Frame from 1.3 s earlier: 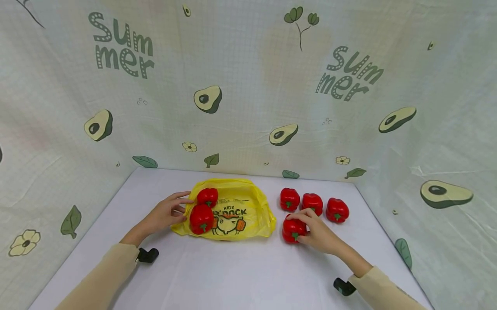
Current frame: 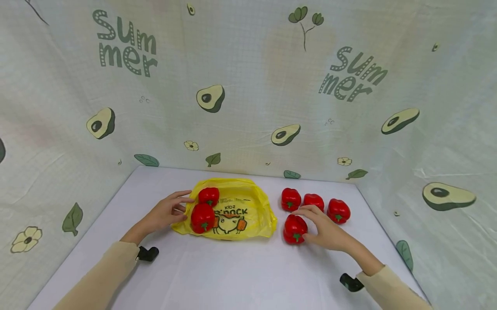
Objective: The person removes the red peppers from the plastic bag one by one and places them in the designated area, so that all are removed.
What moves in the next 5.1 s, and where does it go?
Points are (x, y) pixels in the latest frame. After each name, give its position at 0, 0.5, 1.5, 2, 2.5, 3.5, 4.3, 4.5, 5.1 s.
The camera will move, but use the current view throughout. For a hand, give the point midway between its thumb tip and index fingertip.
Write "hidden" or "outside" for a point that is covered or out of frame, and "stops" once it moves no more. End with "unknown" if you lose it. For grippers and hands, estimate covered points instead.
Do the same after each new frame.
red bell pepper: (203, 219) (203, 219) (203, 219) (203, 219) (203, 219) (206, 218) (241, 207) (255, 204) (294, 201)
right hand: (300, 228) (290, 206) (222, 206) (207, 218) (201, 222) (202, 221) (239, 209) (254, 207) (296, 204)

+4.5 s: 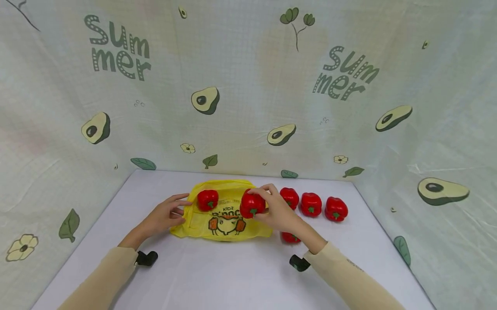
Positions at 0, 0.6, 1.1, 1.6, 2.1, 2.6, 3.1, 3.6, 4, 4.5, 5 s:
red bell pepper: (252, 204) (291, 201) (317, 209) (325, 222) (322, 229) stops
right hand: (252, 207) (293, 203) (321, 212) (328, 224) (324, 232) (324, 233) (330, 218) (287, 192) (249, 187) (225, 190) (213, 196)

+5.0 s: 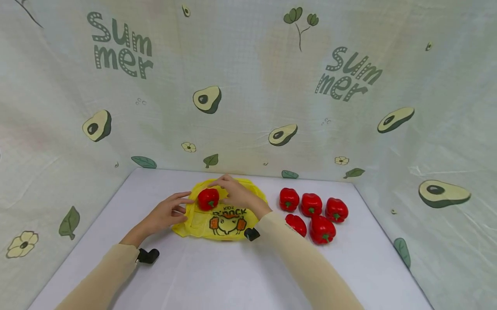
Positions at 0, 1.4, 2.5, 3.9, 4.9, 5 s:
red bell pepper: (208, 199) (205, 200) (224, 203) (287, 197) (334, 209) (338, 211)
right hand: (214, 196) (203, 200) (222, 204) (288, 199) (338, 213) (342, 216)

